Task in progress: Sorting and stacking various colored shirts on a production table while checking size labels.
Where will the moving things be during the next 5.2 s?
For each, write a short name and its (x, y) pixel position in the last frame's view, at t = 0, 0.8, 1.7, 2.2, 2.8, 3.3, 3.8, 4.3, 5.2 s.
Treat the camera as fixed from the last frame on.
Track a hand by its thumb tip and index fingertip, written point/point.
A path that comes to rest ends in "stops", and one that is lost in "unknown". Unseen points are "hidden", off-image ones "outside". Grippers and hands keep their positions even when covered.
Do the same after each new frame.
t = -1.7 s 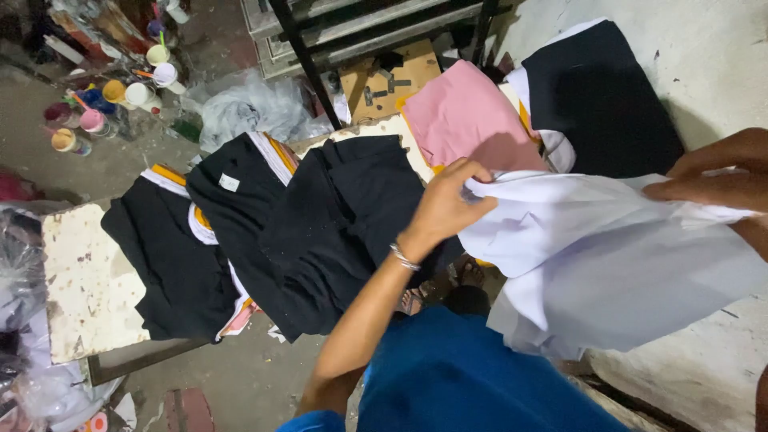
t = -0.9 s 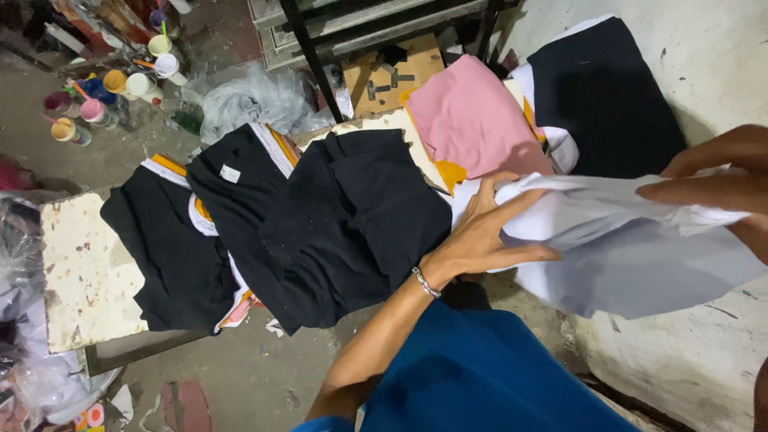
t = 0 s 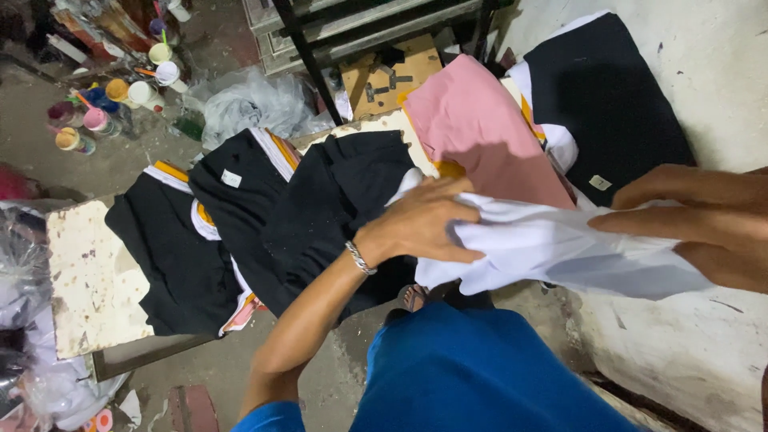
white shirt panel bundle: (558, 246) (589, 228) (595, 267) (581, 337) (525, 174) (500, 222) (478, 231) (499, 191) (467, 188)
left hand: (479, 262)/(470, 235) (446, 178)/(448, 157) (479, 222)/(456, 227) (473, 318)/(499, 232) (451, 127)/(462, 91) (426, 218)/(427, 216) (436, 199)/(431, 173) (422, 152)/(420, 127) (395, 186)/(382, 195)
right hand: (661, 236)/(591, 219) (751, 165)/(638, 153) (694, 259)/(680, 232) (613, 301)/(652, 352) (618, 113)/(616, 86) (557, 281)/(536, 266) (543, 228)/(554, 210) (565, 167)/(571, 155) outside

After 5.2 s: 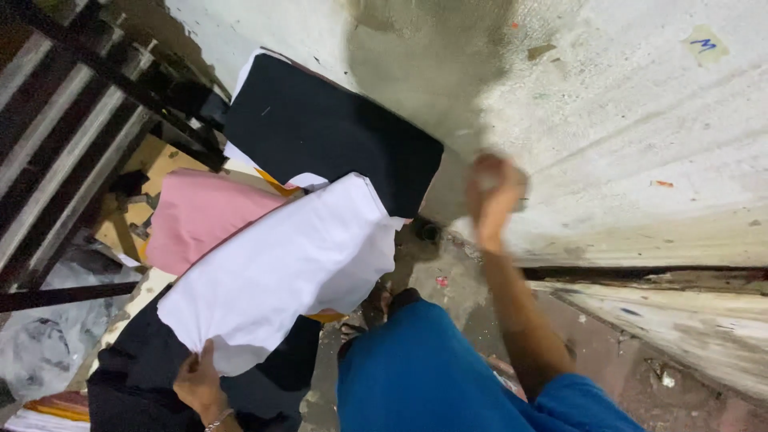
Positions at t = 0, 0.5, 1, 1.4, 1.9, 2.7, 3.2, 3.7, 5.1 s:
white shirt panel bundle: (282, 270) (280, 277) (276, 281) (248, 297) stops
black shirt panel bundle: (168, 378) (168, 378) (168, 378) (168, 378) (168, 378) (168, 378) (168, 378) (168, 378) outside
small XL size label: hidden hidden hidden (386, 205) (351, 291) (352, 295) (349, 293) (356, 284) hidden
left hand: (207, 341)/(203, 358) (195, 358)/(184, 363) (210, 397)/(180, 373) (267, 319)/(236, 309) (340, 297)/(335, 282) (345, 290)/(344, 289) (337, 294)/(334, 300) (255, 342)/(245, 340) outside/(215, 414)
right hand: (474, 168)/(478, 158) outside unknown

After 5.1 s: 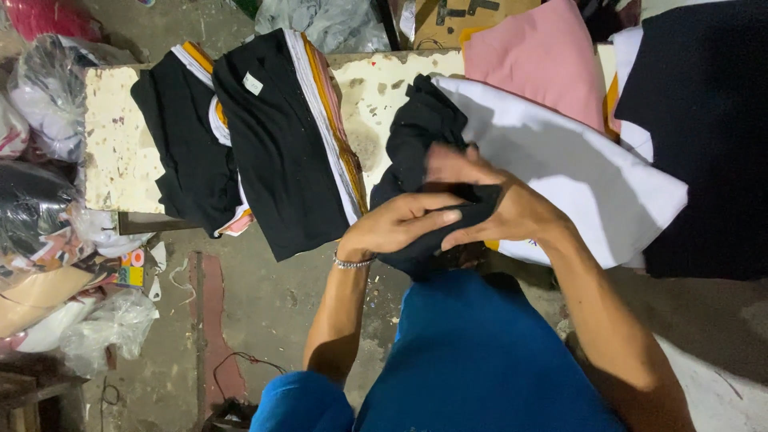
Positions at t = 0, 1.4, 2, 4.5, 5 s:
black shirt panel bundle: (426, 174) (456, 189) (466, 174) (592, 282) (534, 111)
left hand: (454, 211)/(474, 213) (432, 215)/(429, 201) (481, 233)/(439, 194) (386, 316)/(392, 318) (296, 27)/(314, 12)
right hand: (443, 242)/(445, 161) (463, 225)/(467, 210) (483, 196)/(474, 179) unknown

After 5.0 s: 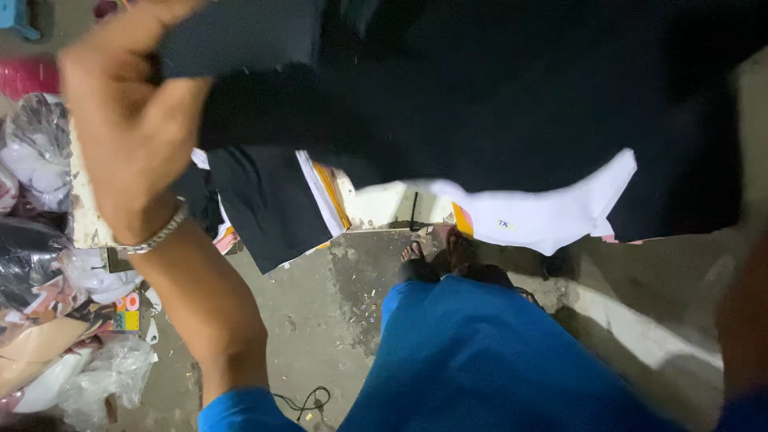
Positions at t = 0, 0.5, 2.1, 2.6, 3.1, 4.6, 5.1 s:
black shirt panel bundle: (456, 96) (519, 221) (485, 176) stops
small XL size label: hidden hidden outside outside (563, 149) (527, 129) (526, 137)
left hand: (214, 36)/(229, 23) (318, 255)/(344, 243) (444, 189)/(427, 152) (434, 172)/(416, 146) (503, 146)/(502, 154) (516, 124)/(509, 126) (475, 141)/(474, 133)

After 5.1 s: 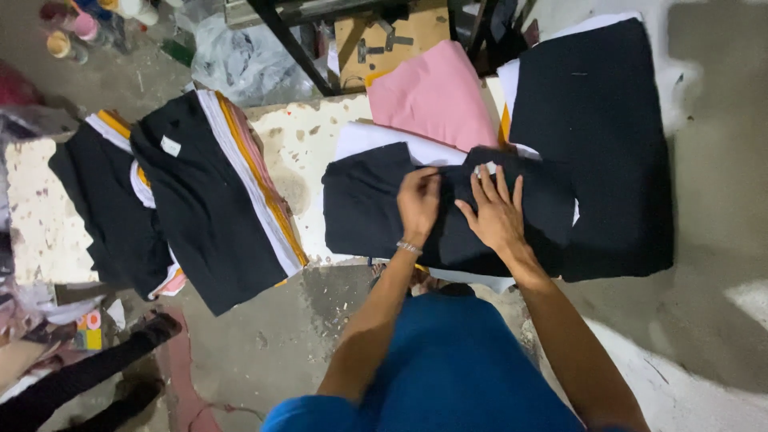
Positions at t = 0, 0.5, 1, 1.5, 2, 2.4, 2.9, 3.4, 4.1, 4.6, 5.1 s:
white shirt panel bundle: (396, 139) (396, 139) (396, 139) (396, 139) (396, 139) (396, 139) (440, 201) (438, 206) (447, 210) stops
black shirt panel bundle: (446, 214) (443, 209) (449, 211) (447, 213) (426, 242) (262, 190) (284, 186) (293, 181) stops
folded black shirt stack: (594, 144) (594, 144) (594, 144) (594, 144) (594, 144) (594, 144) (594, 144) (594, 144) (582, 145) (601, 138) (356, 71)
small XL size label: (486, 169) (493, 160) (251, 134) stops
left hand: (434, 179)/(432, 171) (346, 240)/(341, 249) (334, 225)/(346, 216) (336, 237)/(339, 236) (311, 277)/(311, 285) (176, 296)/(197, 276) (336, 271)/(360, 289) (453, 245)/(450, 249) (434, 298)/(432, 296) (439, 266)/(463, 266) (234, 113)/(257, 101)
right hand: (460, 194)/(478, 166) (452, 189)/(476, 162) (496, 261)/(491, 279) (519, 245)/(523, 255) (530, 256)/(542, 281) (361, 79)/(380, 74) (484, 186)/(505, 170) (517, 248)/(519, 244) (616, 192)/(649, 202) (603, 151)/(622, 149) outside

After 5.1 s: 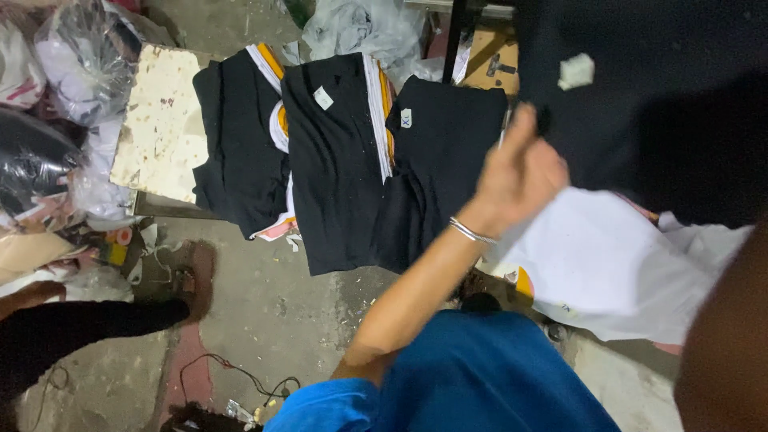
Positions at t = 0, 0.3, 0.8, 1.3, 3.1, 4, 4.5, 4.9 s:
white shirt panel bundle: (606, 264) (606, 264) (578, 246) (610, 253) outside (634, 203) (581, 210) (653, 142)
folded black shirt stack: (648, 108) (490, 146) (436, 190) (426, 181) stops
folded white shirt stack: (673, 154) (673, 154) (673, 154) (673, 154) (674, 163) (549, 111) (513, 164) hidden
pink and yellow shirt stack: (606, 150) (606, 150) (606, 150) (606, 150) (600, 203) (484, 208) (465, 213) (537, 262)
left hand: (527, 110)/(577, 108) (426, 179)/(393, 137) (408, 262)/(379, 236) (525, 186)/(563, 163) (617, 242)/(580, 225) (471, 239)/(475, 219) (445, 232)/(456, 218) (521, 221)/(529, 197)
right hand: outside/(730, 1) (553, 137)/(560, 136) (658, 246)/(695, 229) (633, 314)/(636, 307) outside (678, 275)/(673, 280) (596, 303)/(638, 292) (748, 304)/(689, 265)

